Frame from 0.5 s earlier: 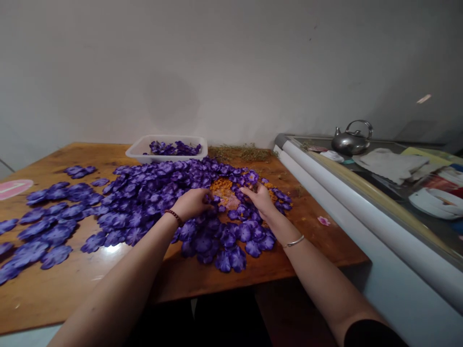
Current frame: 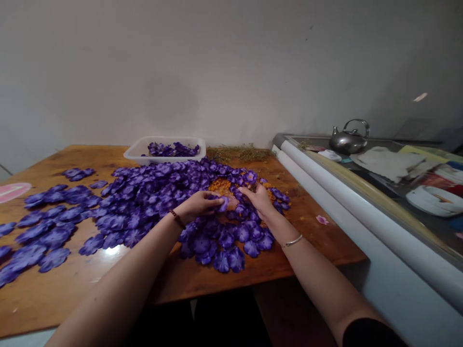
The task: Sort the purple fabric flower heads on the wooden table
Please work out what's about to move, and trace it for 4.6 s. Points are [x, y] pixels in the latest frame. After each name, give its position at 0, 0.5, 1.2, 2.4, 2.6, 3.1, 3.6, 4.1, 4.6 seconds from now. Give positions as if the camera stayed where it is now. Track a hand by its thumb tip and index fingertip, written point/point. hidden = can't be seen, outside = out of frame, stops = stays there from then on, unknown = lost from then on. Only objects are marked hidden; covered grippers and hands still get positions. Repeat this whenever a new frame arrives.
small purple fabric flower head: [222, 202] [220, 205] [213, 196] [218, 199] [218, 196] [229, 194] stops
left hand: [225, 201]/[223, 202] [222, 205]/[225, 198] [221, 192]/[209, 200] [223, 203]/[209, 208] [225, 200]/[211, 205] [231, 199]/[229, 198] [228, 195]/[228, 197] [233, 196]/[231, 196] [233, 196]/[229, 195]
right hand: [238, 187]/[248, 188] [238, 187]/[248, 188] [238, 187]/[248, 188] [239, 187]/[248, 188] [239, 187]/[248, 188] [232, 194]/[244, 196] [232, 195]/[239, 197] [231, 193]/[234, 193] [238, 186]/[242, 187]

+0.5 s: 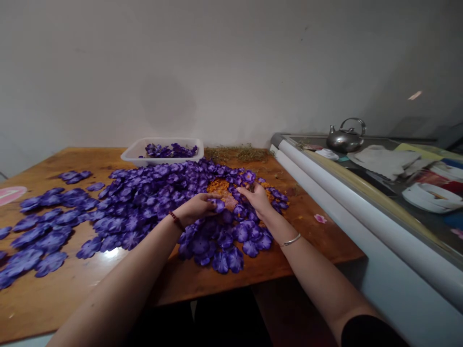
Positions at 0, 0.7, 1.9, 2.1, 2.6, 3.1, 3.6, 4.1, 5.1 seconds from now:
purple fabric flower sprig: [248, 178] [248, 178] [248, 177] [248, 178] [243, 184] [242, 185] [244, 187] [247, 179] [253, 181]
small purple fabric flower head: [218, 205] [211, 196] [216, 200] [216, 197] [228, 195] [229, 196] [230, 196] [230, 195] hidden
left hand: [221, 206]/[224, 198] [219, 192]/[208, 200] [222, 203]/[207, 208] [223, 201]/[209, 206] [229, 200]/[228, 198] [227, 195]/[227, 198] [231, 196]/[229, 197] [231, 196]/[227, 196] [217, 191]/[217, 193]
right hand: [237, 188]/[246, 188] [236, 187]/[247, 188] [237, 187]/[246, 188] [237, 187]/[247, 188] [231, 194]/[242, 196] [230, 195]/[237, 197] [230, 193]/[233, 193] [237, 186]/[241, 188] [239, 188]/[248, 190]

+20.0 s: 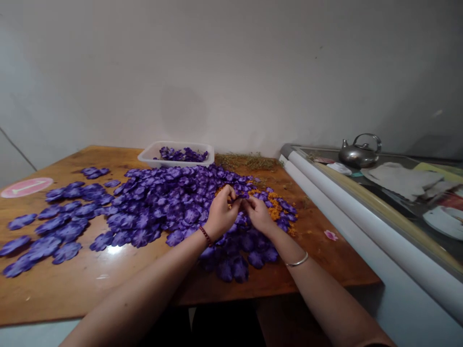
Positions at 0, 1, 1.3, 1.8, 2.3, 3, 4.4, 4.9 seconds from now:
purple fabric flower sprig: [242, 203] [242, 201] [240, 202] [239, 200] [239, 196] [237, 194] [257, 188] hidden
left hand: [238, 200]/[233, 201] [244, 203]/[241, 197] [240, 198]/[238, 195] [235, 193]/[234, 196] [232, 191]/[234, 188] [236, 198]/[232, 190] [231, 215]/[225, 217] [226, 198]/[225, 201]
right hand: [238, 200]/[236, 204] [246, 194]/[246, 199] [242, 197]/[241, 203] [243, 194]/[244, 194] [241, 198]/[244, 200] [242, 194]/[245, 198] [253, 187]/[249, 189] unknown

